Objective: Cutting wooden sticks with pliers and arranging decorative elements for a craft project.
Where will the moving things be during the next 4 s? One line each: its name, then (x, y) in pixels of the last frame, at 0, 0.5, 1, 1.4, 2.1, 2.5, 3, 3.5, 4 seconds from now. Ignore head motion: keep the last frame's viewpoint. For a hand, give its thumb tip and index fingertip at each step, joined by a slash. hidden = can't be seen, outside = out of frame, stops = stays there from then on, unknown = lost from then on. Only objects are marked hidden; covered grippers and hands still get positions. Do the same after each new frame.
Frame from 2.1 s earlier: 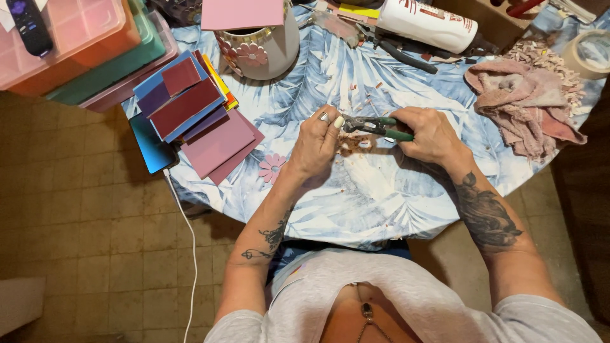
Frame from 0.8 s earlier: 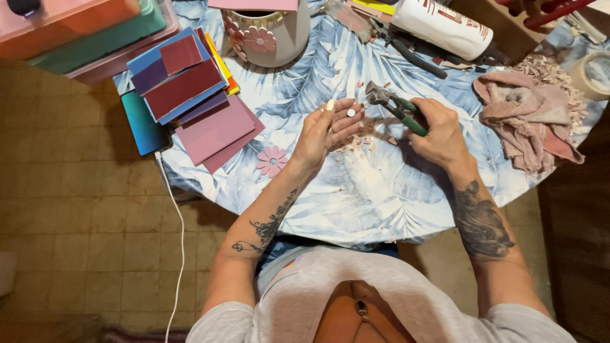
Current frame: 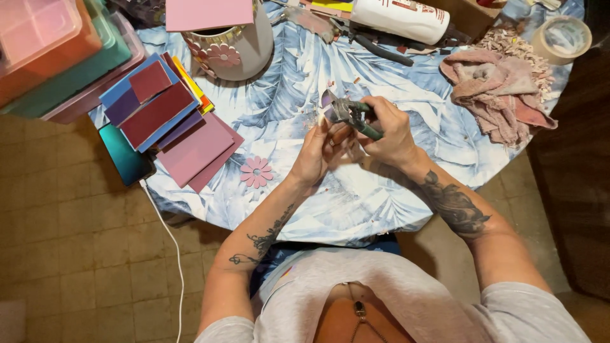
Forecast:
green-handled nipper pliers: (353, 114) (353, 113) (347, 129) (359, 116) (350, 120) (349, 121) stops
left hand: (326, 118)/(354, 114) (317, 119)/(342, 118) (339, 135)/(342, 145) (324, 119)/(327, 133) (311, 113)/(317, 123) (310, 113)/(316, 122) (311, 115)/(318, 125) stops
right hand: (360, 126)/(360, 104) (349, 125)/(361, 104) (348, 137)/(351, 115) (365, 127)/(365, 108) (371, 134)/(365, 112) (370, 134)/(364, 114) stops

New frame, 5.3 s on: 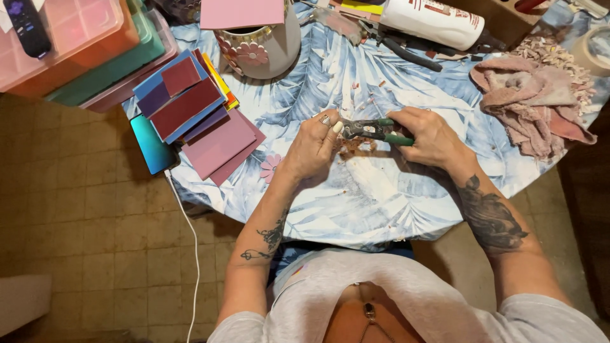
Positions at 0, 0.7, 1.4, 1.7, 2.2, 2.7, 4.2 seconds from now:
left hand: (337, 121)/(338, 134) (339, 125)/(338, 138) (343, 134)/(341, 142) (339, 125)/(339, 136) (336, 120)/(341, 132) (338, 122)/(343, 134) (339, 128)/(339, 138)
right hand: (396, 138)/(387, 118) (398, 142)/(396, 133) (401, 146)/(388, 124) (398, 144)/(387, 125) (399, 141)/(388, 117) (397, 140)/(388, 119) (399, 144)/(387, 122)

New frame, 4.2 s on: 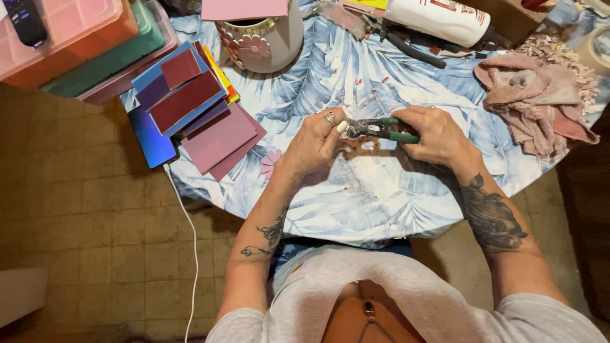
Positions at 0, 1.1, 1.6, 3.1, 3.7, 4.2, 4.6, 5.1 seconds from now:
green-handled nipper pliers: (377, 129) (428, 107) stops
small round white tile piece: (346, 127) (352, 147) (334, 157) (297, 162) (275, 164) stops
left hand: (342, 123)/(341, 134) (341, 149)/(354, 152) (320, 157)/(333, 155) (216, 163)/(214, 155) (216, 165)/(215, 158) (214, 164)/(213, 157) (215, 164)/(212, 157) (217, 180)/(227, 186)
right hand: (402, 141)/(390, 118) (416, 128)/(447, 98) (331, 156)/(326, 147) (281, 159)/(285, 152) (258, 160)/(261, 154) (263, 163)/(264, 155) (260, 168)/(258, 157) (331, 140)/(341, 149)

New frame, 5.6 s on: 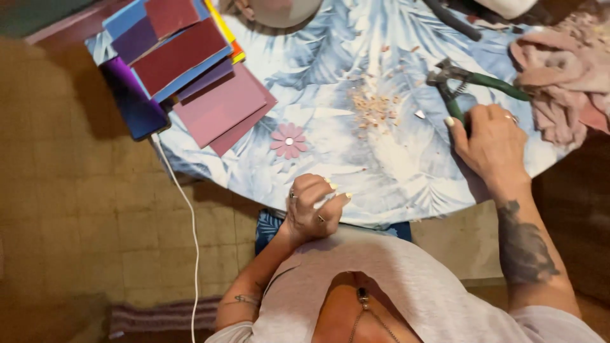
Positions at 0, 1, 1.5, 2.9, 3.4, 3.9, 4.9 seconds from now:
green-handled nipper pliers: (457, 85) outside outside hidden (410, 23) (417, 15) outside
pink rag: (564, 84) (564, 84) (551, 89) (362, 156) (337, 91) (340, 60) (411, 53)
left hand: (336, 198)/(345, 197) (319, 204)/(328, 200) (364, 148)/(370, 124) unknown
right hand: (453, 122)/(474, 123) (376, 6)/(383, 5) (514, 107)/(528, 64) (364, 188)/(344, 169) (335, 107)/(325, 84) (332, 72)/(333, 52) (396, 55)/(402, 40)

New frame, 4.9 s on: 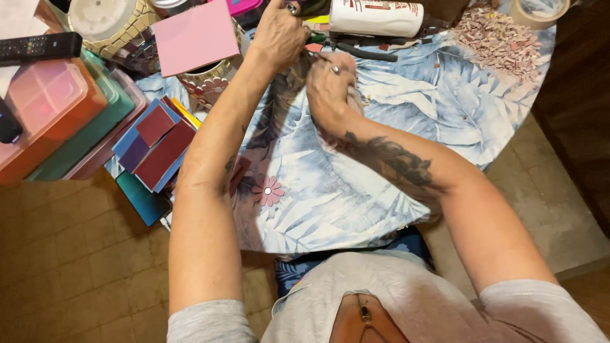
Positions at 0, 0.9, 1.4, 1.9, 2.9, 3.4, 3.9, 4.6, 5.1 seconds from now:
green-handled nipper pliers: (318, 40) (320, 44) (321, 45) (299, 54) stops
pink rag: (341, 78) (334, 69) (394, 91) (362, 98) (431, 82) (331, 177) (381, 98) (437, 79) (345, 195)
small pile of tile chips: (335, 142) (335, 142) (335, 142) (335, 142) (335, 142) (335, 142) (437, 111) hidden hidden
left hand: (295, 39)/(295, 42) (302, 42)/(298, 50) (303, 47)/(301, 53) (349, 51)/(352, 47) (348, 45)/(350, 48) unknown
right hand: (319, 88)/(320, 74) (322, 90)/(312, 68) (366, 90)/(368, 72) (350, 121)/(336, 93) (407, 88)/(410, 62) (324, 194)/(299, 182) (361, 118)/(358, 94) (416, 99)/(397, 82) (335, 227)/(319, 218)

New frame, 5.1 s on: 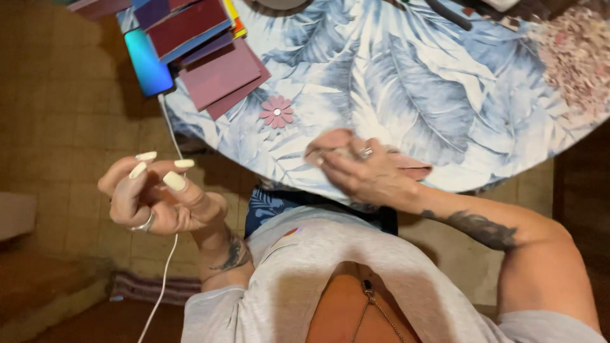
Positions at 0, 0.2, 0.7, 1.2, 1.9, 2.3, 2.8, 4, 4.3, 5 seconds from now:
pink rag: (355, 152) (400, 121) (529, 68) (525, 81) stops
pink rectangular tile: (221, 76) (221, 76) (221, 76) (221, 76) (221, 76) (221, 76) (224, 81) (295, 53) (303, 49) (307, 48)
darker pink rectangular tile: (238, 93) (238, 93) (238, 93) (238, 93) (238, 93) (238, 93) hidden (225, 81) stops
left hand: (167, 173)/(146, 171) (179, 174)/(153, 166) (271, 151)/(269, 129) (328, 87)/(396, 87) (153, 149)/(145, 137) (200, 114)/(165, 93) (208, 114)/(183, 88) (218, 114)/(175, 70) (221, 114)/(173, 69) (219, 109)/(168, 74)
right hand: (335, 176)/(322, 161) (382, 145)/(363, 128) (496, 88)/(486, 62) (382, 136)/(385, 100) (247, 156)/(228, 110) (257, 82)/(246, 50) (251, 82)/(244, 49) (317, 49)/(326, 34) (326, 46)/(335, 31) (334, 49)/(342, 33)

